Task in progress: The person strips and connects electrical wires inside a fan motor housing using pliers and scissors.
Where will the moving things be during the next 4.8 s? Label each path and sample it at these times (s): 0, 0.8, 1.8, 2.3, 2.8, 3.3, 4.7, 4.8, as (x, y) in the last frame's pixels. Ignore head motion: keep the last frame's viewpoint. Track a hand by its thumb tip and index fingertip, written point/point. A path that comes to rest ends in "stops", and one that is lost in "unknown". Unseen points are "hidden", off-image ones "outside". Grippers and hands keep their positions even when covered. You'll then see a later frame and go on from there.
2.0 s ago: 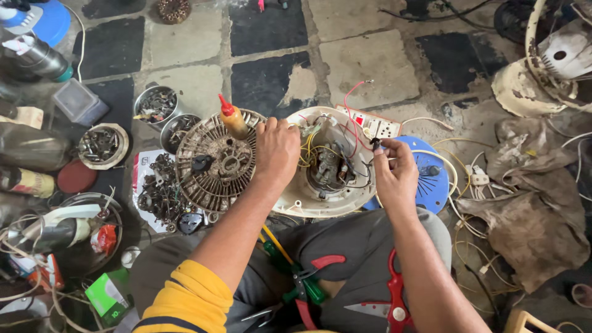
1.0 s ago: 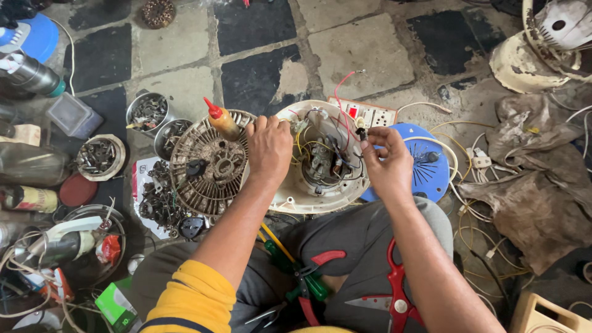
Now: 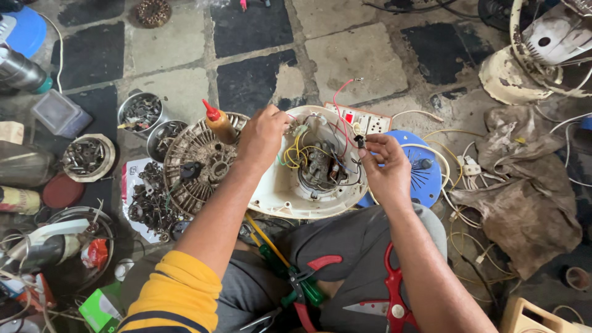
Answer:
white fan motor housing with wires: (313, 163) (312, 162) (307, 161) (300, 161) (305, 158) (310, 157) (323, 145) (320, 147)
teal-handled long-nose pliers: (274, 312) (274, 312) (274, 312) (274, 312) (274, 312) (274, 312) (282, 294) (276, 299)
left hand: (288, 126)/(289, 122) (305, 142)/(298, 128) (307, 166)/(303, 162) (310, 163)/(308, 156) (308, 168)/(309, 163) (291, 119)/(296, 118) (299, 110)/(299, 108) (298, 112)/(297, 109)
right hand: (361, 152)/(368, 140) (366, 151)/(373, 135) (358, 152)/(369, 136) (336, 153)/(338, 151) (321, 164)/(326, 158) (320, 179)/(321, 171) (286, 299)/(279, 290) (288, 307)/(280, 294)

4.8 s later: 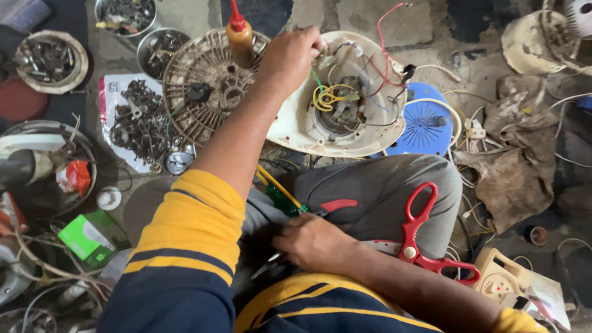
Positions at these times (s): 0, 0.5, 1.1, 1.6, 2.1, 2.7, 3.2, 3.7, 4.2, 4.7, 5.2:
white fan motor housing with wires: (335, 96) (332, 96) (332, 104) (333, 103) (331, 103) (329, 103) (330, 104) (331, 106) stops
teal-handled long-nose pliers: (285, 252) (324, 203) (378, 102) (369, 65) (357, 88) (357, 85) (356, 90) (355, 86) (370, 53) stops
left hand: (317, 50)/(317, 46) (313, 52)/(313, 49) (316, 53)/(317, 52) (313, 52)/(317, 52) (313, 54)/(317, 53) (303, 59)/(315, 52) (303, 59)/(313, 50) (306, 54)/(313, 48) (308, 50)/(312, 46) (308, 54)/(312, 49) (308, 61)/(315, 54)
right hand: (291, 259)/(283, 247) (330, 192)/(317, 196) (400, 132)/(390, 113) (402, 87)/(395, 78) (381, 117)/(383, 109) (382, 117)/(376, 98) (374, 115)/(376, 99) (378, 118)/(372, 96) (406, 65)/(396, 58) (417, 54)/(393, 47) (413, 60)/(389, 50)

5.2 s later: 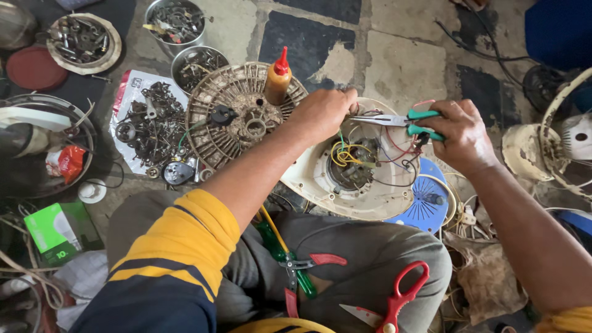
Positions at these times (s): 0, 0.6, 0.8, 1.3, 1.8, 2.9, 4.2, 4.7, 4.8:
teal-handled long-nose pliers: (403, 121) (402, 122) (404, 122) (403, 122) (417, 127) (404, 127) stops
left hand: (342, 111)/(350, 107) (339, 113)/(351, 107) (338, 113)/(351, 106) (339, 108)/(349, 100) (344, 113)/(350, 101) (344, 109)/(343, 101) (339, 109)/(346, 104) (339, 110)/(343, 104) (337, 107)/(341, 99)
right hand: (436, 138)/(418, 124) (437, 140)/(418, 123) (440, 139)/(420, 124) (432, 147)/(416, 127) (455, 147)/(436, 131) (438, 148)/(420, 130) (437, 144)/(419, 133) (433, 150)/(413, 133) (428, 154)/(413, 137)

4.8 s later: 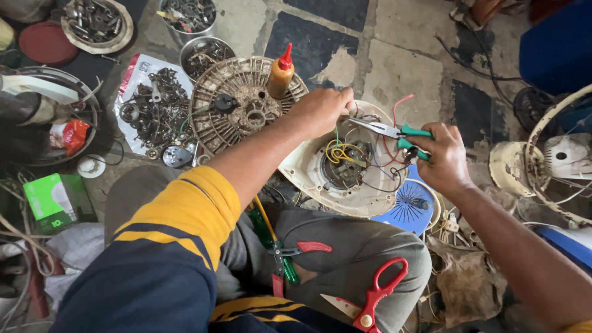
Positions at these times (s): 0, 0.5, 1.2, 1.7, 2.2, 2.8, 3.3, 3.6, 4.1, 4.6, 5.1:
white fan motor housing with wires: (344, 160) (345, 158) (387, 163) stops
teal-handled long-nose pliers: (397, 134) (410, 151) (480, 253) (444, 241) (434, 259) stops
red-handled wire stripper: (283, 256) (283, 256) (283, 256) (283, 256) (308, 253) (334, 242) (367, 212) (354, 215) (354, 216) (355, 214) (336, 236)
left hand: (337, 108)/(341, 101) (338, 96)/(333, 91) (345, 147)/(359, 142) (275, 123)/(278, 125) (268, 118)/(274, 125) (285, 131)/(283, 127) (331, 182)/(334, 178) (331, 188)/(333, 183) (326, 188)/(330, 185) (325, 186)/(324, 184) (247, 193)/(253, 182)
right hand: (421, 160)/(407, 142) (403, 168)/(406, 157) (472, 284)/(481, 274) (440, 280)/(453, 270) (290, 293)/(302, 232) (318, 277)/(344, 224) (361, 231)/(381, 175) (350, 238)/(366, 174) (348, 234)/(360, 184) (348, 235)/(353, 194) (398, 258)/(412, 216)

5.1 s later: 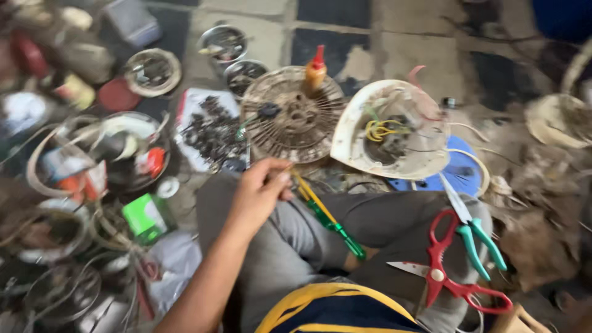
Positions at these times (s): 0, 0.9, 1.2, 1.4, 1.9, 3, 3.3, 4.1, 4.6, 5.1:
red-handled wire stripper: (366, 207) (349, 243) (346, 242) (344, 246) stops
left hand: (284, 177)/(287, 168) (320, 119)/(321, 117) (310, 133)/(310, 126) (316, 141)/(310, 134) (374, 135)/(375, 125) (392, 136)/(391, 132) (389, 136)/(388, 132) (390, 136)/(390, 132) (392, 137)/(391, 135) (394, 137)/(397, 130)
right hand: (424, 215)/(429, 178) (350, 262)/(349, 220) (347, 261)/(346, 221) (342, 270)/(340, 223) (383, 189)/(393, 165) (404, 142)/(406, 140) (407, 140)/(408, 138) (407, 136)/(406, 140) (400, 140)/(397, 140) (413, 139)/(413, 146)

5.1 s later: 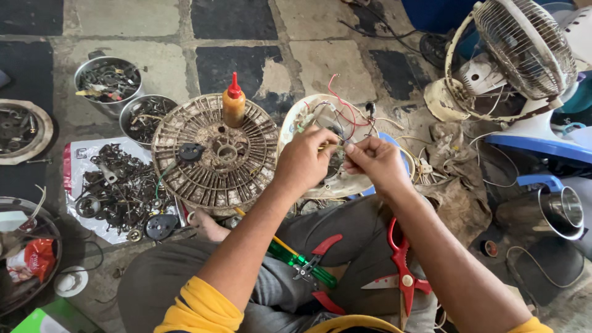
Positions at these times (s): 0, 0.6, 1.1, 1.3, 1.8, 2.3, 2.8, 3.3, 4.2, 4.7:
white fan motor housing with wires: (331, 146) (330, 143) (330, 147) (330, 148) (327, 146) (331, 149) (337, 150) stops
left hand: (336, 153)/(337, 145) (335, 150)/(337, 151) (331, 153)/(333, 153) (332, 153)/(331, 153) (343, 158)/(339, 154) (339, 158)/(340, 152) (332, 143)/(333, 136) (334, 145)/(332, 140) (295, 124)/(294, 125) (294, 129)/(290, 129)
right hand: (350, 147)/(351, 153) (349, 146)/(350, 155) (351, 147)/(352, 158) (356, 145)/(356, 156) (347, 150)/(348, 156) (361, 147)/(357, 153) (422, 214)/(426, 192) (428, 302)/(421, 231) (435, 278)/(437, 248) (392, 287)/(378, 260)

